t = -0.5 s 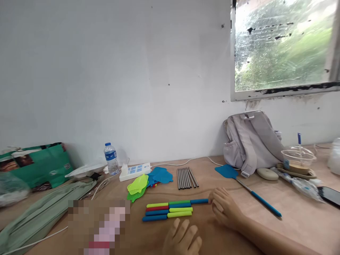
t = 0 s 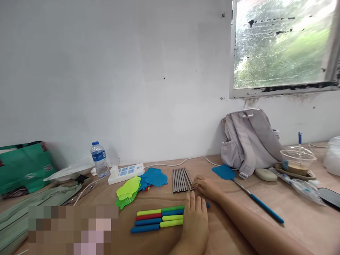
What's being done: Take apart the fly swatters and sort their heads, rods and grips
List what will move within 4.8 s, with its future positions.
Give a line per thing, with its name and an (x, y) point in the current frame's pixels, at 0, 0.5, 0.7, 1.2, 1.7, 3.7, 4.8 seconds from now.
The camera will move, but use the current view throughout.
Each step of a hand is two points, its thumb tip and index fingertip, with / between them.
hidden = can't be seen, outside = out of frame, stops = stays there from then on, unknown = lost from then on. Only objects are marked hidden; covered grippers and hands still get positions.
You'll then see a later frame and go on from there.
blue grip: (208, 205) (215, 206) (222, 215) (190, 223) (201, 227) hidden (228, 234)
metal rod: (189, 178) (201, 181) (207, 183) (222, 218) (239, 221) (238, 235) hidden
left hand: (206, 212)/(204, 200) (209, 210)/(215, 203) (216, 222)/(222, 209) (188, 230)/(193, 217) (196, 236)/(203, 222) (219, 254)/outside (224, 233)/(221, 214)

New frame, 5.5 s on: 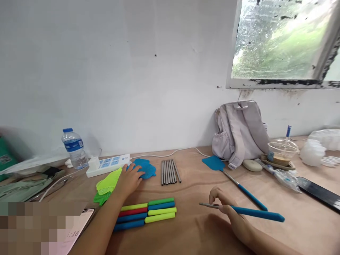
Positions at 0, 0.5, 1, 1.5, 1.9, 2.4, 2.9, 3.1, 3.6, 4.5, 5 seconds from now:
blue grip: (257, 213) (248, 202) (243, 191) (241, 193) (240, 193) (242, 195) (241, 196) (240, 198) (240, 200) (246, 205) (238, 196)
metal rod: (215, 206) (212, 192) (218, 202) (218, 211) (218, 212) (218, 213) (219, 218) (218, 219) (218, 221) (220, 224) (215, 210)
blue swatter head: (145, 169) (173, 179) (197, 249) (192, 243) (192, 244) (192, 246) (194, 250) (194, 251) (194, 251) (194, 250) (188, 235)
left hand: (140, 175)/(145, 174) (163, 167)/(165, 166) (171, 247)/(182, 210) outside/(179, 200) outside/(183, 206) outside/(183, 205) outside/(185, 207) outside/(185, 209) outside/(186, 211) outside/(189, 211) (186, 254)/(184, 204)
right hand: (220, 204)/(216, 208) (215, 196)/(218, 194) (226, 183)/(224, 196) (225, 189)/(225, 204) (221, 191)/(223, 205) (223, 195)/(224, 207) (221, 200)/(222, 211) (220, 202)/(219, 212) (220, 203)/(219, 215) (224, 209)/(224, 220) (240, 201)/(242, 199)

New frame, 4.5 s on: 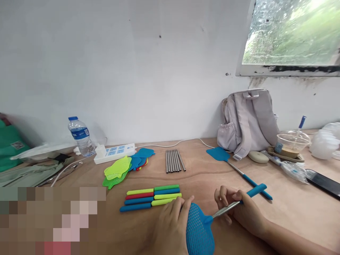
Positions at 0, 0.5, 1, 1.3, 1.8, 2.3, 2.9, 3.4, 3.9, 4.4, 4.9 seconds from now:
blue grip: (254, 192) (244, 184) (251, 164) (249, 173) (247, 176) (258, 184) stops
metal rod: (226, 209) (220, 197) (230, 158) (235, 162) (234, 167) stops
blue swatter head: (199, 230) (193, 217) (198, 151) (217, 149) (218, 153) stops
neon yellow grip: (161, 203) (161, 203) (161, 203) (161, 203) (161, 203) (161, 203) (170, 212) (175, 216) (176, 211) (178, 214) (193, 232)
metal rod: (182, 160) (182, 160) (182, 160) (182, 160) (182, 160) (180, 161) (188, 170) (195, 184) (195, 195) (195, 199) (214, 212)
left hand: (202, 254)/(194, 197) (190, 234)/(189, 190) (184, 223)/(189, 198) (169, 214)/(177, 215) (161, 208)/(168, 209) (158, 206)/(164, 201) (162, 206)/(167, 208) (170, 211)/(176, 210) (171, 207)/(178, 204) (172, 210)/(180, 203) (187, 227)/(193, 223)
right hand: (229, 196)/(228, 206) (245, 189)/(247, 187) (249, 168)/(244, 166) (246, 173)/(247, 172) (238, 176)/(235, 173) (190, 170)/(183, 171) (195, 182)/(191, 184) (202, 203)/(191, 198) (198, 196)/(191, 194) (198, 202)/(188, 198) (193, 226)/(191, 212)

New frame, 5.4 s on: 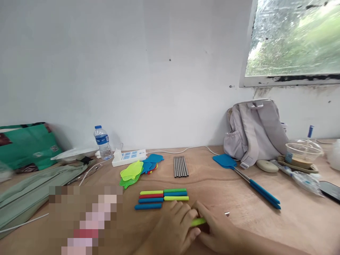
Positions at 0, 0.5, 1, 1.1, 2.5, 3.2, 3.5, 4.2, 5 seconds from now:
neon yellow grip: (197, 222) (191, 229) (192, 232) (193, 232) (263, 185) (249, 193) (247, 195) (246, 197) (245, 203)
metal rod: (220, 216) (219, 213) (216, 209) (216, 209) (232, 197) (216, 194) (215, 198) (214, 203) (217, 212)
neon yellow swatter head: (132, 170) (133, 170) (132, 172) (132, 172) hidden (180, 211) (177, 206) (175, 210) (177, 220)
left hand: (199, 231)/(198, 220) (130, 183)/(137, 170) (130, 185)/(139, 173) (130, 185)/(139, 172) unknown
right hand: (202, 231)/(196, 221) (204, 230)/(195, 224) (205, 230)/(197, 225) (205, 230)/(197, 225) (242, 175)/(236, 185) (238, 179)/(229, 191) (235, 181)/(228, 195) (230, 191)/(226, 198) (227, 197)/(222, 206)

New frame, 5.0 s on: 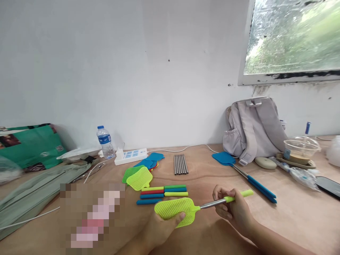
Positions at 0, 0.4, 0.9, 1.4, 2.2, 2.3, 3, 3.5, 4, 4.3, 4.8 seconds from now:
neon yellow grip: (240, 196) (237, 193) (222, 198) (247, 172) (263, 183) stops
metal rod: (212, 204) (204, 196) (199, 193) (230, 158) (241, 168) stops
neon yellow swatter head: (176, 212) (169, 199) (166, 189) (211, 147) (223, 155) stops
neon yellow grip: (176, 194) (176, 194) (176, 194) (176, 194) (176, 194) (176, 194) (179, 198) (180, 203) (184, 204) stops
metal rod: (186, 164) (186, 164) (186, 164) (186, 164) (186, 164) (186, 164) (186, 164) (186, 164) (209, 187) (218, 194) (215, 197)
left hand: (187, 211)/(185, 201) (176, 198)/(172, 189) (155, 182)/(163, 179) (167, 190)/(169, 191) (161, 195)/(169, 187) (163, 198)/(172, 190) (169, 203)/(179, 201) (172, 207)/(180, 202) (179, 207)/(183, 208) (181, 208)/(185, 208) (181, 211)/(184, 211)
right hand: (224, 191)/(218, 200) (220, 188)/(216, 193) (225, 203)/(218, 200) (244, 174)/(245, 174) (201, 204)/(194, 202) (196, 204)/(189, 201) (192, 173)/(187, 172) (194, 174)/(189, 178) (211, 195)/(205, 197) (209, 199)/(204, 202) (204, 201)/(200, 203)

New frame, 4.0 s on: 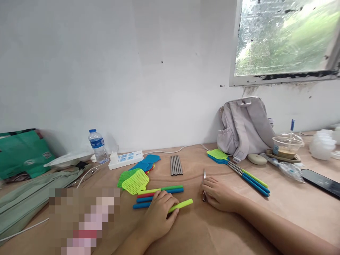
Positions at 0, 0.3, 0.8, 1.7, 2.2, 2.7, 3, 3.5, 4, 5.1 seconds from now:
neon yellow grip: (181, 205) (182, 206) (182, 208) (188, 208) (192, 209) (191, 210) (193, 215) (190, 213) (188, 204) (206, 180)
metal rod: (205, 186) (214, 193) (211, 195) (217, 199) (218, 201) (207, 206) (208, 210) (206, 208) (197, 205) hidden
neon yellow swatter head: (135, 182) (135, 182) (135, 182) (135, 182) (135, 182) (135, 182) (135, 182) (135, 182) (138, 182) (144, 173)
left hand: (176, 209)/(181, 209) (178, 210)/(182, 210) (179, 213)/(182, 212) (183, 213)/(187, 210) (185, 214)/(189, 214) (185, 215)/(189, 216) (188, 219)/(190, 221) (159, 196)/(166, 189) (125, 199)/(143, 178) (138, 182)/(152, 170)
right hand: (207, 194)/(202, 197) (206, 199)/(201, 201) (201, 200)/(197, 203) (202, 212)/(196, 198) (205, 214)/(197, 209) (208, 210)/(200, 202) (210, 214)/(201, 206) (200, 215)/(192, 209) (198, 205)/(192, 206) (211, 186)/(208, 191)

